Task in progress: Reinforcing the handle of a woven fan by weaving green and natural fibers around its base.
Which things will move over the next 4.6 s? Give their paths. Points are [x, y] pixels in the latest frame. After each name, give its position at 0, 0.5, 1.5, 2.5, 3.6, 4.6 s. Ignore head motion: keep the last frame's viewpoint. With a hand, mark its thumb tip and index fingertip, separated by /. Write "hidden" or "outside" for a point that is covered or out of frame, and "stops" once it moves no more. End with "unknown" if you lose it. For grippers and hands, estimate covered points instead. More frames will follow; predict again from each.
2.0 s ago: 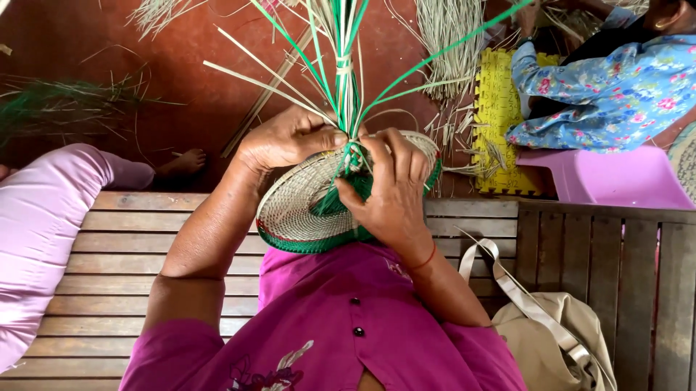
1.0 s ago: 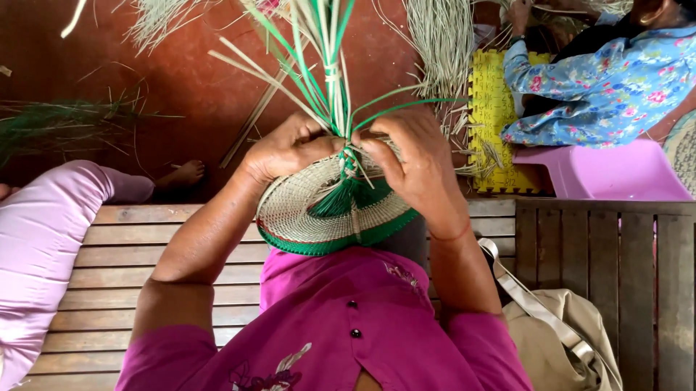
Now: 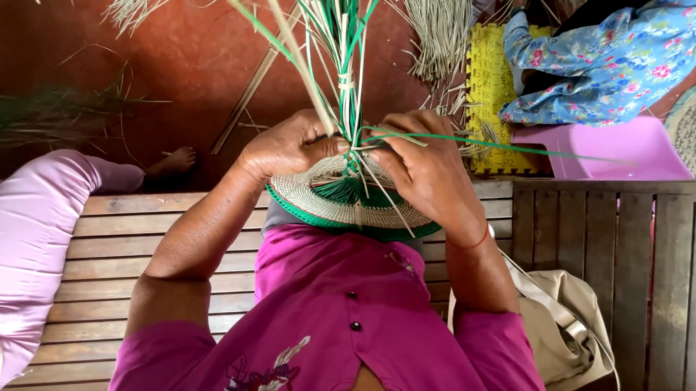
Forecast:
green and natural woven fan with fiber handle: [350, 180] [352, 181] [343, 175] [337, 176] [345, 176] [339, 176]
left hand: [353, 151]/[345, 157] [340, 146]/[345, 146] [344, 130]/[336, 136] [350, 137]/[327, 148] [351, 140]/[340, 154] [343, 136]/[322, 151]
right hand: [373, 153]/[371, 140] [367, 125]/[379, 132] [346, 104]/[340, 96] [344, 181]/[334, 181] [344, 114]/[347, 112] [353, 186]/[339, 177]

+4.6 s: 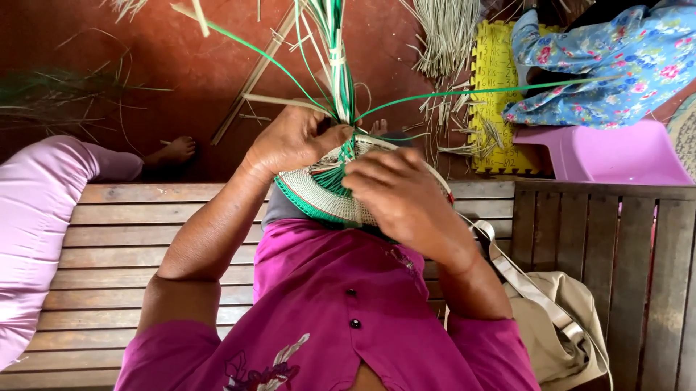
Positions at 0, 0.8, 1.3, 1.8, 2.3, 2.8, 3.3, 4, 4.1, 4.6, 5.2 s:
green and natural woven fan with fiber handle: [343, 172] [371, 183] [382, 181] [392, 180] [398, 179] [398, 178] [401, 177] [396, 180] [395, 181] [377, 155] [371, 183]
left hand: [348, 131]/[327, 146] [369, 132]/[370, 139] [380, 142]/[383, 142] [389, 125]/[390, 126] [406, 128]/[404, 131] [408, 126]/[407, 129] [416, 119]/[416, 123] [413, 122]/[394, 132] [409, 122]/[393, 132] [389, 121]/[382, 135] [371, 128]/[364, 141]
right hand: [359, 183]/[345, 174] [390, 147]/[385, 121] [391, 111]/[387, 117] [405, 145]/[403, 128] [435, 134]/[414, 119] [429, 134]/[409, 130] [420, 124]/[408, 123] [410, 112]/[404, 99] [404, 120]/[401, 113] [355, 205]/[355, 197] [375, 150]/[377, 142]

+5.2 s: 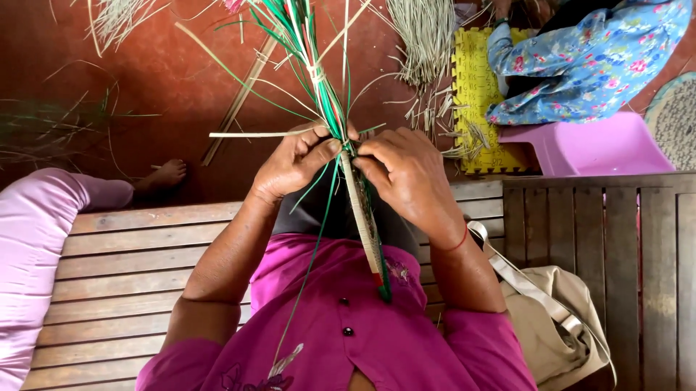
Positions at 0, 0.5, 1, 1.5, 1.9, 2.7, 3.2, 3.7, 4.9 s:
green and natural woven fan with fiber handle: [357, 193] [360, 188] [361, 187] [361, 183] [333, 155] [316, 181] [321, 188] [331, 184] [333, 177]
left hand: [351, 140]/[346, 153] [352, 141]/[361, 138] [353, 139]/[357, 133] [353, 137]/[342, 137] [318, 106]/[335, 87] [323, 141]/[323, 138] [328, 149]/[333, 134] [335, 147]/[348, 115] [336, 145]/[339, 133]
right hand: [358, 161]/[359, 153] [367, 154]/[361, 148] [370, 148]/[357, 145] [344, 118]/[336, 130] [363, 102]/[350, 81] [343, 145]/[335, 143] [343, 130]/[345, 135] [353, 110]/[344, 106] [298, 207]/[288, 203]

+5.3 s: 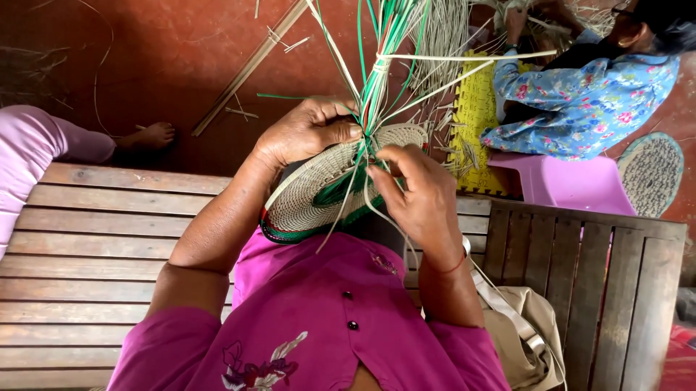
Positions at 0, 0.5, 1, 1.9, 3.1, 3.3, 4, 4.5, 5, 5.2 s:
left hand: [369, 138]/[376, 126] [375, 134]/[381, 124] [369, 132]/[375, 123] [373, 135]/[380, 123] [375, 136]/[378, 123] [374, 135]/[380, 124] [367, 135]/[379, 115] [366, 126]/[376, 111] [371, 118]/[372, 113] [373, 118]/[375, 114]
right hand: [367, 169]/[373, 159] [381, 140]/[383, 142] [351, 158]/[355, 157] [377, 141]/[368, 141] [362, 154]/[378, 137] [374, 143]/[375, 139] [397, 111]/[394, 110] [393, 96]/[386, 85] [390, 112]/[376, 95] [385, 103]/[379, 96]

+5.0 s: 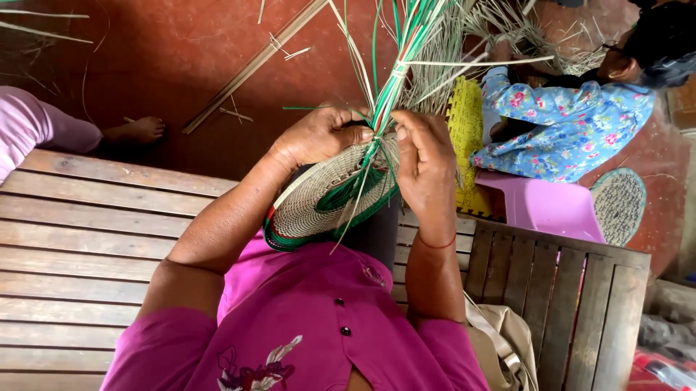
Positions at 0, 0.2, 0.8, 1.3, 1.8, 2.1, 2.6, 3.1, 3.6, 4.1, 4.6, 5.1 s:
green and natural woven fan with fiber handle: [355, 178] [354, 179] [355, 180] [355, 179] [353, 178] [339, 178] [342, 171] [344, 180] [343, 178] [346, 180] stops
left hand: [378, 136]/[379, 131] [381, 136]/[382, 132] [384, 137]/[388, 130] [382, 137]/[386, 131] [383, 135]/[387, 130] [369, 138]/[373, 133] [366, 139]/[366, 134] [362, 138]/[363, 134] [362, 135]/[363, 133] [357, 140]/[357, 138] [357, 139]/[355, 142] [369, 144]/[372, 135]
right hand: [402, 133]/[391, 116] [399, 124]/[393, 117] [392, 119]/[395, 126] [393, 125]/[394, 130] [374, 143]/[378, 145] [336, 166]/[332, 164] [322, 193]/[321, 199] [363, 150]/[371, 146] [371, 155]/[366, 150] [377, 127]/[381, 119] [372, 139]/[375, 134] [374, 134]/[365, 135]

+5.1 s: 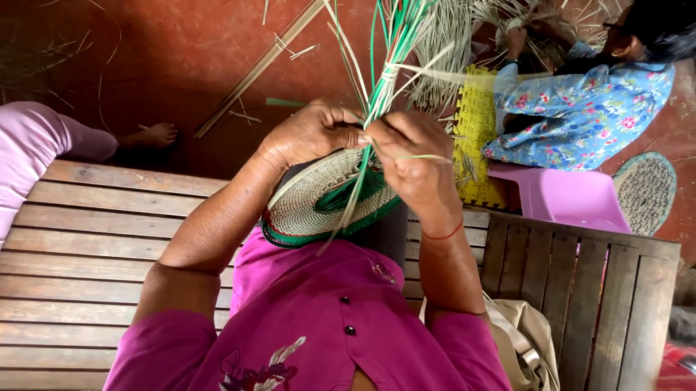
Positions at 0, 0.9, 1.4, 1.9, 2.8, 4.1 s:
green and natural woven fan with fiber handle: [350, 182] [350, 177] [350, 179] [358, 179] [367, 174] [363, 174]
right hand: [374, 131]/[365, 133] [385, 162]/[386, 154] [352, 152]/[366, 137] [371, 114]/[377, 117] [414, 92]/[412, 105] [389, 123]/[385, 114]

